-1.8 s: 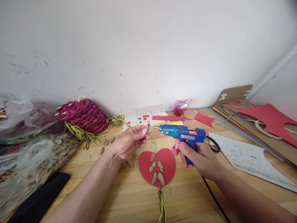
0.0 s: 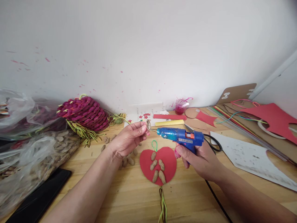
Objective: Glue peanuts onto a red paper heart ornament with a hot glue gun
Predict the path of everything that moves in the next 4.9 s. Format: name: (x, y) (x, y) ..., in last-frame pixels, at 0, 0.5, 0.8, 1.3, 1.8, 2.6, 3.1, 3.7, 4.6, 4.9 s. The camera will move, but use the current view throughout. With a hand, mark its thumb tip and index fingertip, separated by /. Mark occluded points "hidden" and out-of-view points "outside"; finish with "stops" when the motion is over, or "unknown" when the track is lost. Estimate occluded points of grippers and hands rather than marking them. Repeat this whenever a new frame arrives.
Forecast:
blue hot glue gun: (183, 138) (182, 137) (181, 128) (176, 131) (174, 132) stops
peanut shell: (149, 125) (148, 125) (158, 137) (162, 154) (162, 155) (162, 155) (161, 155) (162, 156) stops
left hand: (149, 127)/(146, 129) (149, 126)/(146, 129) (159, 140)/(156, 138) (157, 151)/(158, 155) (158, 151)/(156, 158) (157, 151)/(155, 157) (154, 148)/(158, 150) (158, 150)/(160, 155) (157, 151)/(161, 157) (157, 151)/(159, 158)
right hand: (175, 146)/(180, 155) (173, 144)/(180, 153) (174, 131)/(174, 140) (168, 134)/(169, 143) (168, 136)/(168, 146) stops

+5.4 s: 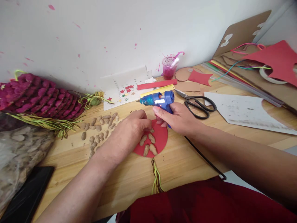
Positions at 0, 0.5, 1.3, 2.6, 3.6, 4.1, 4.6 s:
blue hot glue gun: (161, 100) (160, 100) (161, 99) (160, 100) (163, 98) (174, 101) (173, 105)
peanut shell: hidden hidden (142, 132) (142, 131) (142, 128) (118, 106) (121, 110)
left hand: (144, 127)/(149, 132) (143, 127)/(149, 133) (137, 129)/(137, 132) (136, 126)/(137, 131) (140, 129)/(139, 131) (116, 105)/(114, 119) (120, 110)/(118, 120)
right hand: (152, 107)/(157, 117) (152, 108)/(157, 117) (151, 107)/(156, 114) (150, 108)/(156, 116) (151, 107)/(157, 115) (166, 114)/(164, 126) (163, 117)/(162, 129)

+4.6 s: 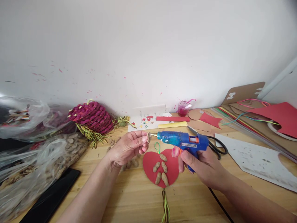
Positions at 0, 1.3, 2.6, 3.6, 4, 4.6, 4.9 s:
left hand: (151, 138)/(144, 144) (151, 140)/(146, 143) (147, 134)/(141, 140) stops
right hand: (180, 149)/(177, 158) (177, 149)/(179, 159) (177, 153)/(177, 163) (175, 154)/(180, 168) (175, 154)/(180, 165) (175, 152)/(179, 163) (174, 150)/(178, 162)

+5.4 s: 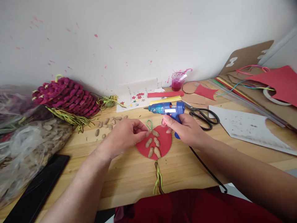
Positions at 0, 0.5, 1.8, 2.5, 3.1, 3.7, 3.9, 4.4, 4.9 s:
blue hot glue gun: (170, 110) (166, 114) stops
right hand: (162, 116)/(164, 125) (158, 119)/(163, 131) (156, 122)/(166, 133) (158, 119)/(162, 131) stops

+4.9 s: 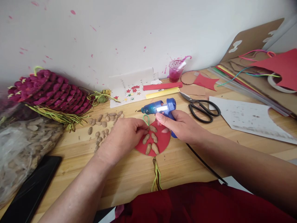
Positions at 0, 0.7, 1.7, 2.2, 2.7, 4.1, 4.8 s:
left hand: (144, 129)/(149, 132) (141, 128)/(148, 129) (148, 134)/(151, 137) (148, 135)/(151, 137) (145, 122)/(143, 124) (142, 136)/(150, 137) (148, 127)/(149, 131)
right hand: (153, 114)/(160, 126) (153, 112)/(158, 123) (153, 111)/(157, 121) (154, 110)/(157, 121) (155, 108)/(158, 119) stops

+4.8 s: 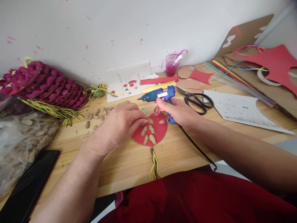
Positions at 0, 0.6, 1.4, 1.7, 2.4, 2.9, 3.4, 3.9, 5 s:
blue hot glue gun: (162, 95) (162, 94) (162, 94) (162, 94) (162, 94) (175, 83) (173, 93) (171, 96) (171, 96)
peanut shell: (151, 129) (151, 129) (151, 129) (153, 131) (154, 130) (134, 100) (129, 95) (129, 97) (130, 98)
left hand: (146, 118)/(146, 123) (145, 119)/(142, 125) (153, 129)/(152, 132) (154, 129)/(154, 131) (154, 131)/(156, 129) (137, 102)/(133, 102) (131, 99)/(130, 104) stops
right hand: (153, 98)/(157, 110) (152, 99)/(157, 109) (152, 98)/(157, 110) (152, 98)/(156, 110) (152, 98)/(157, 110) (166, 86)/(162, 101) (164, 103)/(163, 115) (162, 105)/(165, 121) (161, 105)/(164, 118)

